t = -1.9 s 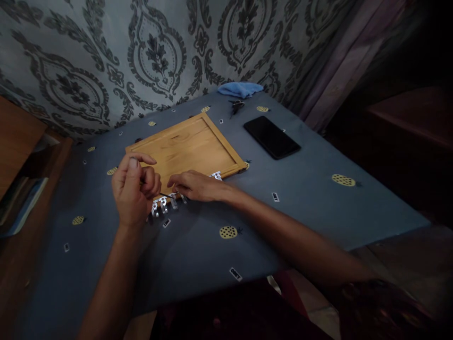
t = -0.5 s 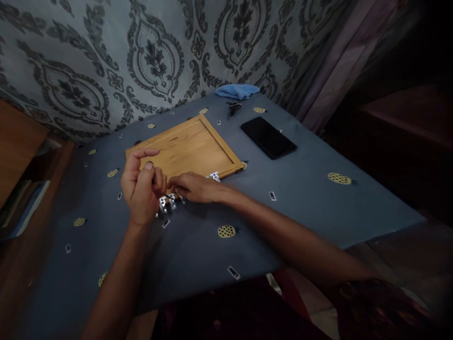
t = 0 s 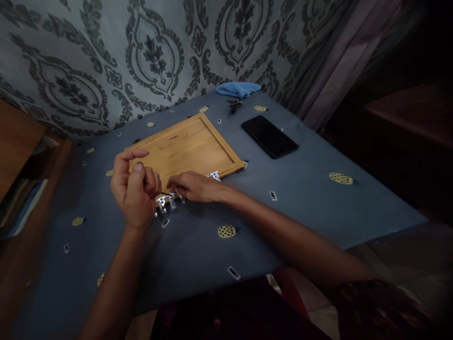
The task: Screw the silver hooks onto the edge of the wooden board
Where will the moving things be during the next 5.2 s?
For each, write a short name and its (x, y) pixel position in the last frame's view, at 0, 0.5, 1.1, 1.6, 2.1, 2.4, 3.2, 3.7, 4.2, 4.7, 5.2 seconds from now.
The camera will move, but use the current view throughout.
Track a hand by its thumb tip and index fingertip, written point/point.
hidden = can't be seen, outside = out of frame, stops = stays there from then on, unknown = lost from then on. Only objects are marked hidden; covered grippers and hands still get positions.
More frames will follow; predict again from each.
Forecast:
yellow and black screwdriver: (151, 189) (153, 187) (141, 188) (141, 190) (140, 189) (138, 188) (134, 192) (132, 190) (131, 190) (132, 186) (137, 179)
left hand: (149, 158)/(145, 157) (155, 158)/(153, 157) (139, 157)/(137, 157) (142, 155)/(140, 157) (140, 156)/(138, 156) (143, 157)/(142, 157) (132, 155)/(135, 160) (132, 156)/(132, 158) (132, 162)/(144, 170) (129, 163)/(140, 162) (143, 172)/(143, 164)
right hand: (176, 188)/(166, 192) (176, 189)/(167, 193) (176, 189)/(166, 191) (176, 189)/(166, 192) (177, 189)/(167, 192) (171, 190)/(164, 193) (165, 192)/(154, 194) (164, 191)/(156, 194) (165, 193)/(159, 198) stops

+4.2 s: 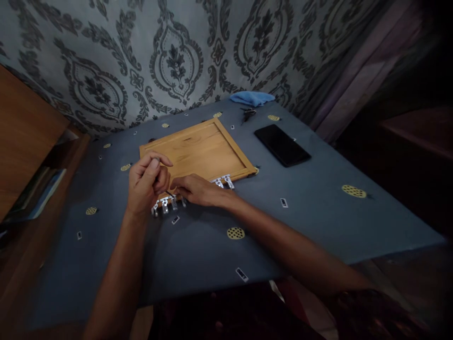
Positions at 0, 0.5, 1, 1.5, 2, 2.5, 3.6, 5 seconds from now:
yellow and black screwdriver: (157, 182) (157, 179) (158, 173) (158, 174) (153, 174) (157, 175) (162, 178) (157, 180)
left hand: (162, 156)/(168, 166) (158, 157)/(164, 158) (165, 167)/(164, 160) (168, 171)/(163, 164) (158, 165)/(154, 159) (166, 167)/(162, 161) (171, 177)/(165, 168) (167, 174)/(155, 163)

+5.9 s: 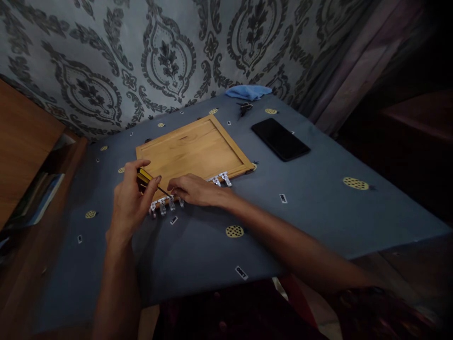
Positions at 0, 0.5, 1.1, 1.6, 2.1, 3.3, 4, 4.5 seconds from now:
left hand: (159, 177)/(148, 165) (158, 181)/(151, 167) (164, 182)/(155, 173) (165, 187)/(161, 173) (162, 186)/(153, 176) (160, 183)/(148, 169) (160, 183)/(148, 169) (154, 177)/(140, 162)

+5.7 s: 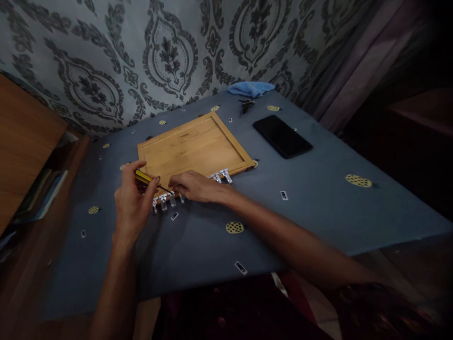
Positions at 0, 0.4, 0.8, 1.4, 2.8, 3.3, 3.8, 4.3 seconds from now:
yellow and black screwdriver: (151, 181) (154, 180) (155, 178) (152, 179) (160, 182) stops
left hand: (158, 179)/(145, 165) (161, 179)/(152, 164) (162, 179)/(154, 163) (159, 179)/(150, 163) (164, 183)/(163, 167) (164, 182)/(158, 167) stops

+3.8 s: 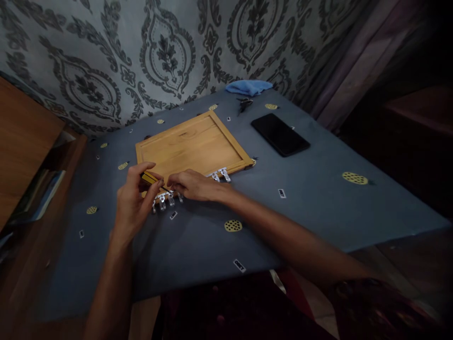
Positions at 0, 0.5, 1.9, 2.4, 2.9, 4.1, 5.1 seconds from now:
yellow and black screwdriver: (155, 181) (155, 180) (144, 179) (149, 179) (153, 179) (147, 180) (150, 180)
left hand: (161, 181)/(154, 166) (164, 178)/(154, 164) (152, 176)/(140, 162) (156, 177)/(145, 162) (160, 177)/(151, 162) (155, 179)/(144, 163) (158, 178)/(147, 163)

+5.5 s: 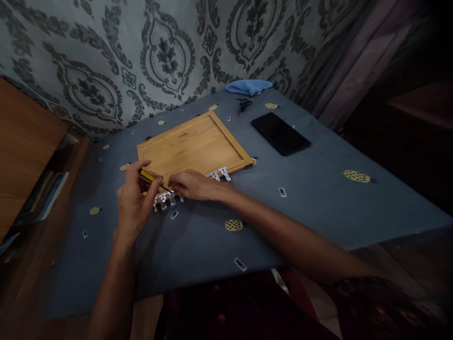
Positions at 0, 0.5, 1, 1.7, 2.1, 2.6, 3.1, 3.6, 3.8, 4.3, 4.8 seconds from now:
yellow and black screwdriver: (154, 179) (155, 179) (152, 179) (149, 182) (150, 182) (156, 181) (155, 179) (134, 180) (133, 181) (137, 184) (138, 183)
left hand: (160, 178)/(149, 164) (160, 177)/(150, 163) (159, 177)/(148, 163) (157, 179)/(145, 164) (158, 180)/(147, 165) (162, 179)/(152, 165) (162, 177)/(151, 165) (142, 176)/(127, 164) (140, 177)/(126, 167) (144, 180)/(131, 169) (145, 180)/(133, 169)

